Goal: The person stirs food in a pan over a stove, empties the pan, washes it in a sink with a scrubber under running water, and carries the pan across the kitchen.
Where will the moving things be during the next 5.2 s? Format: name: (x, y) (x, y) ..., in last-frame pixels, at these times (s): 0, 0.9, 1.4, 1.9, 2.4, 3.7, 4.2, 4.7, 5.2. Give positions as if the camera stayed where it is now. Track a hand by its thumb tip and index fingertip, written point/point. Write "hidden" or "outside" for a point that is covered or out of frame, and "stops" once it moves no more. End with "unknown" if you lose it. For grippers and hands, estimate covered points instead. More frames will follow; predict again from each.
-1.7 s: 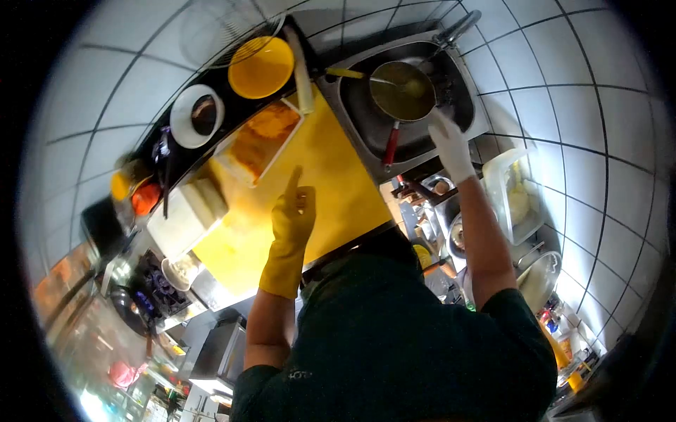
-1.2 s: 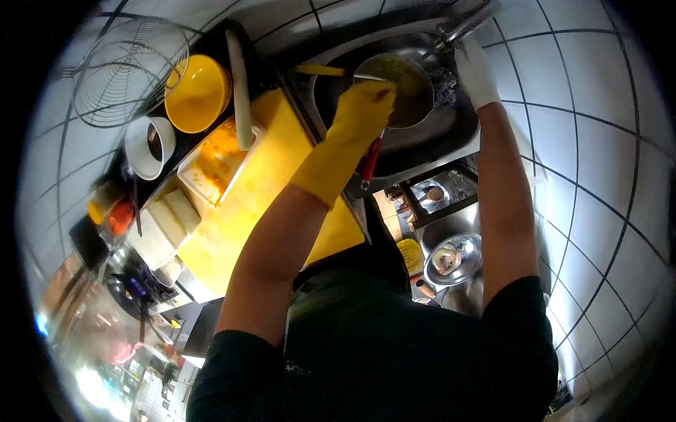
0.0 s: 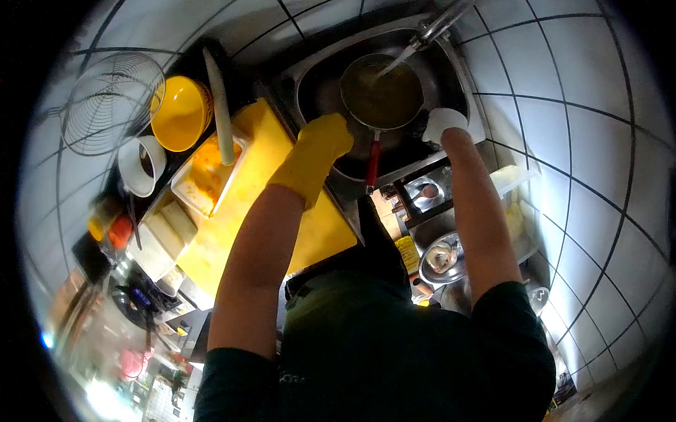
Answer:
steel saucepan with red handle: (381, 93) (377, 92) (377, 96) (381, 94) (379, 99) (382, 109) (389, 108) (394, 101) (391, 99)
ladle with yellow handle: hidden (369, 144) (339, 128) (350, 126) (347, 118) (356, 86) (354, 81) (358, 80) (358, 76)
steel wool scrubber: (421, 123) (387, 80) (371, 91) (391, 94) (391, 75) (388, 83) (370, 104) (369, 111) (378, 81)
left hand: (342, 136)/(337, 128) (373, 166)/(377, 173) (321, 162)/(318, 143) (375, 166)/(358, 153) (374, 152)/(349, 138) (354, 134)/(340, 126) (354, 133)/(337, 124) (355, 130)/(339, 120) (355, 129)/(340, 119)
right hand: (429, 133)/(433, 127) (369, 87)/(400, 77) (375, 100)/(373, 73) (397, 113)/(390, 98) (400, 68)/(393, 61) (393, 117)/(394, 108) (366, 108)/(359, 92) (370, 125)/(365, 119) (369, 103)/(370, 93)

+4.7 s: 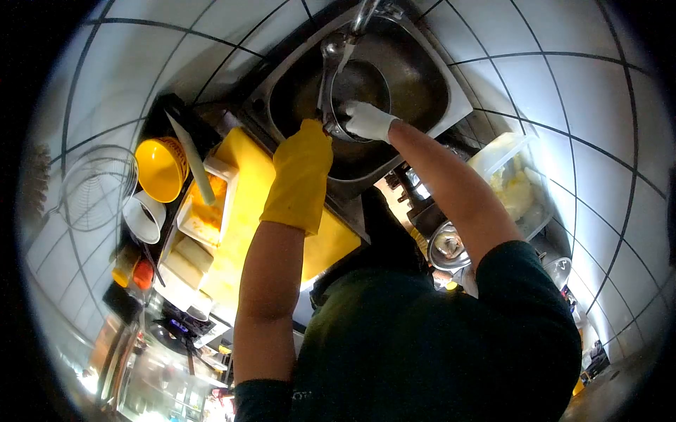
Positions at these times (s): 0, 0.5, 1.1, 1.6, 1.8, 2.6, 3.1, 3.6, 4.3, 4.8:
steel saucepan with red handle: (359, 97) (356, 96) (352, 100) (355, 95) (354, 100) (349, 98) (381, 105) (338, 88) (342, 96) (331, 93)
ladle with yellow handle: (322, 84) (321, 81) (320, 80) (321, 82) (320, 81) (317, 83) (329, 113) (280, 111) (290, 102) (291, 86)
steel wool scrubber: (344, 111) (344, 79) (350, 77) (356, 118) (356, 68) (352, 69) (418, 95) (355, 137) (379, 50) (387, 33)
left hand: (328, 136)/(311, 130) (328, 136)/(312, 129) (328, 138)/(312, 132) (325, 139)/(311, 135) (326, 138)/(311, 134) (325, 141)/(312, 137) (347, 173)/(342, 167) (322, 175)/(314, 168) (309, 184)/(298, 171) (314, 157)/(307, 158)
right hand: (350, 123)/(345, 118) (343, 102)/(342, 92) (347, 67)/(337, 64) (353, 119)/(356, 121) (367, 91)/(368, 90) (349, 59)/(343, 56) (408, 94)/(420, 94) (366, 120)/(362, 122) (379, 56)/(373, 51) (352, 71)/(343, 59)

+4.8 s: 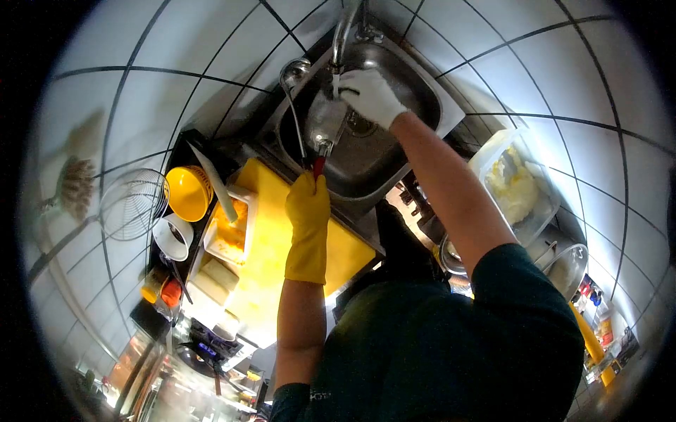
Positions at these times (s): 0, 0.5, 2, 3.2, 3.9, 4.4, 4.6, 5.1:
steel saucepan with red handle: (328, 118) (330, 126) (256, 343) (321, 408) (344, 346) (311, 377) (291, 380) (266, 388)
ladle with yellow handle: (295, 116) (296, 134) (235, 335) (284, 395) (359, 364) (327, 382) (303, 384) (273, 390)
steel wool scrubber: (375, 57) (380, 40) (388, 107) (388, 107) (388, 107) hidden hidden hidden
left hand: (321, 176)/(315, 178) (323, 197)/(309, 188) (277, 362)/(272, 349) (325, 394)/(317, 383) (360, 376)/(368, 367) (301, 390)/(295, 382) (296, 394)/(291, 390) (245, 398)/(238, 402)
right hand: (345, 97)/(337, 88) (375, 58)/(377, 44) (323, 327)/(322, 317) (367, 363)/(374, 356) (367, 365)/(371, 356) (345, 390)/(350, 389) (327, 393)/(331, 392) (293, 399)/(295, 398)

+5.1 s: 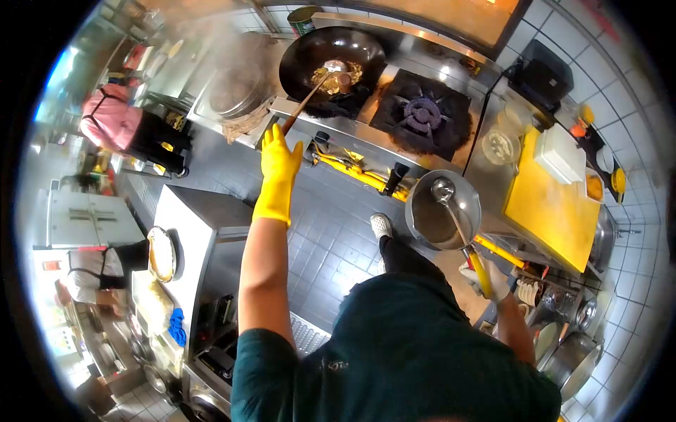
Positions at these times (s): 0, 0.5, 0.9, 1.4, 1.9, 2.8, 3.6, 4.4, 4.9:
steel saucepan with red handle: (443, 210) (415, 165) (409, 150) (416, 153) (414, 152) (393, 151) (317, 172) (164, 181) (142, 171)
ladle with yellow handle: (457, 226) (432, 177) (425, 162) (432, 168) (431, 166) (411, 163) (333, 178) (171, 178) (147, 167)
left hand: (300, 146)/(279, 127) (293, 118)/(292, 102) (294, 113)/(297, 99) (301, 111)/(301, 101) (304, 114)/(299, 109) (297, 121)/(295, 108) (290, 120)/(283, 110) (171, 256)/(162, 259) (166, 251)/(161, 251)
right hand: (465, 270)/(467, 271) (451, 215)/(452, 221) (443, 201)/(445, 204) (445, 206)/(452, 214) (443, 207)/(447, 203) (430, 197)/(430, 197) (348, 202)/(353, 201) (182, 179)/(185, 188) (156, 169)/(158, 172)

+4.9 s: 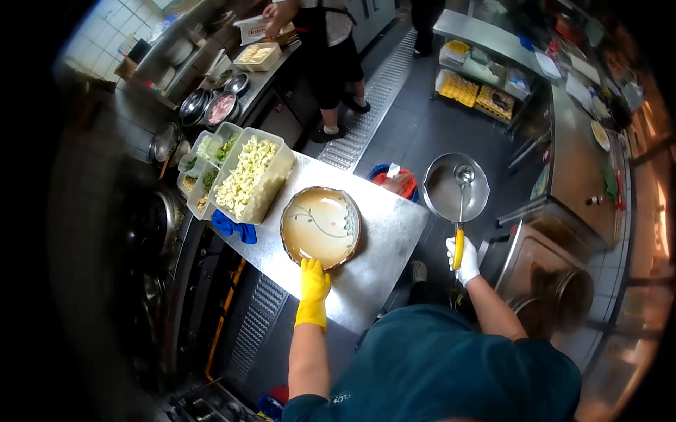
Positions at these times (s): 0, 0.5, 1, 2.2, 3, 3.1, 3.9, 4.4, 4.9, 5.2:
steel saucepan with red handle: (456, 188) (469, 154) (496, 94) (458, 15) (452, 7) (451, 6) outside outside outside outside
ladle with yellow handle: (462, 208) (475, 176) (505, 106) (464, 19) (455, 10) (453, 8) outside outside outside outside
round beige ceramic dish: (320, 227) (323, 224) (339, 205) hidden hidden hidden hidden hidden hidden hidden
left hand: (325, 272)/(323, 263) (367, 239)/(360, 217) (398, 185)/(376, 182) (416, 31)/(410, 29) (374, 23)/(366, 25) (369, 13)/(364, 15) outside outside outside outside
right hand: (456, 241)/(450, 243) (473, 203)/(469, 206) (512, 127)/(508, 129) (470, 28)/(467, 28) (451, 14)/(452, 15) (447, 11)/(448, 12) outside outside outside outside

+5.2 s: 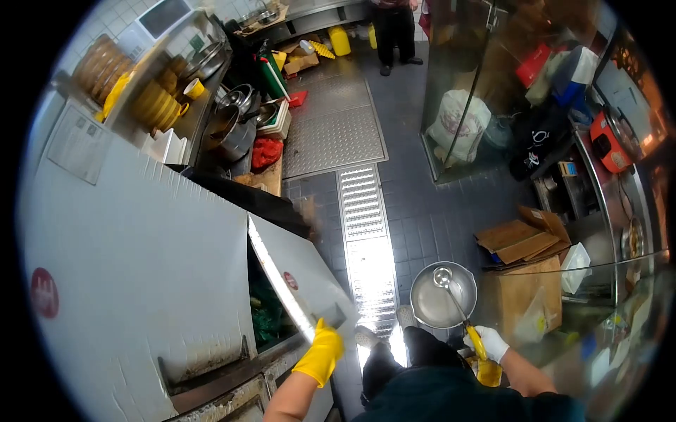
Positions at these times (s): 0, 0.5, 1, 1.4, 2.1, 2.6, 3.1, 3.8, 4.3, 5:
steel saucepan with red handle: (444, 295) (418, 334) (326, 323) (296, 318) (321, 286) (358, 278) (465, 251) (337, 252) (310, 176) (306, 300)
ladle with yellow handle: (458, 306) (434, 343) (344, 331) (307, 325) (300, 293) (331, 286) (325, 304) (291, 379) (304, 380) hidden
lower grey refrigerator door: (299, 280) (322, 253) (330, 227) (330, 227) (330, 227) (330, 227) (330, 227) (330, 227) (320, 223) (292, 298)
left hand: (341, 349)/(335, 336) (380, 287)/(371, 269) (344, 372)/(352, 353) (328, 349)/(327, 337) (308, 315)/(302, 307) (324, 308)/(324, 300) (310, 330)/(314, 323) (292, 375)/(296, 371) (286, 378)/(291, 374) (287, 376)/(292, 373)
right hand: (473, 333)/(466, 338) (448, 376)/(447, 372) (362, 355)/(360, 354) (339, 343)/(341, 342) (361, 304)/(364, 302) (389, 313)/(392, 313) (471, 291)/(473, 290) (377, 273)/(373, 262) (348, 202)/(350, 197) (356, 323)/(352, 316)

